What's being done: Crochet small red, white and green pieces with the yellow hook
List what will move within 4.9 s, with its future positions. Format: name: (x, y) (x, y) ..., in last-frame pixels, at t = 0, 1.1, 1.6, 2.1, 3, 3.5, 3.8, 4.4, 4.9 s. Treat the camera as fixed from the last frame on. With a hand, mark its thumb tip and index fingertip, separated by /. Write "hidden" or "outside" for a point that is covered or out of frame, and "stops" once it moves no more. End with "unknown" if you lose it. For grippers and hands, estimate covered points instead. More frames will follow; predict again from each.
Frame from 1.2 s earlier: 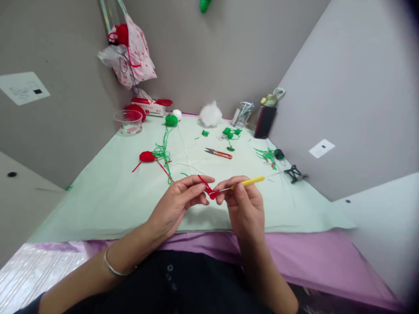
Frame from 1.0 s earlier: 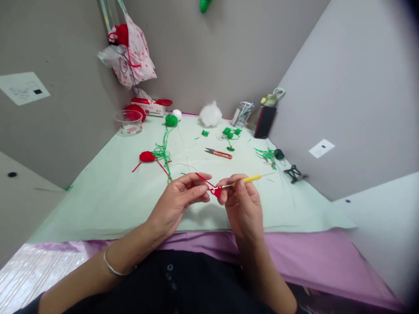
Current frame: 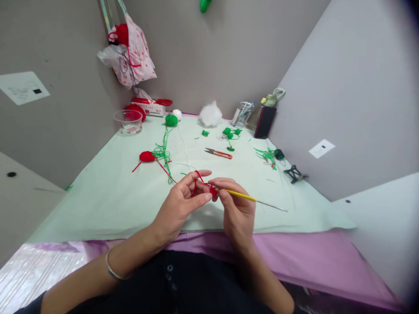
yellow crochet hook: (244, 196) (240, 205) (240, 200) (239, 197) (239, 190) (238, 188) (236, 187) (240, 188) (246, 194)
left hand: (215, 192)/(212, 173) (206, 190)/(209, 175) (206, 190)/(209, 173) (209, 191)/(213, 174) (212, 192)/(214, 171) (211, 191)/(211, 169) (203, 185)/(205, 171) (174, 154)/(187, 163) (203, 161)/(201, 160)
right hand: (220, 189)/(216, 185) (210, 193)/(211, 192) (211, 192)/(213, 191) (211, 192)/(214, 190) (214, 189)/(217, 187) (217, 187)/(218, 185) (219, 187)/(219, 185) (221, 187)/(222, 186) (221, 191)/(224, 190)

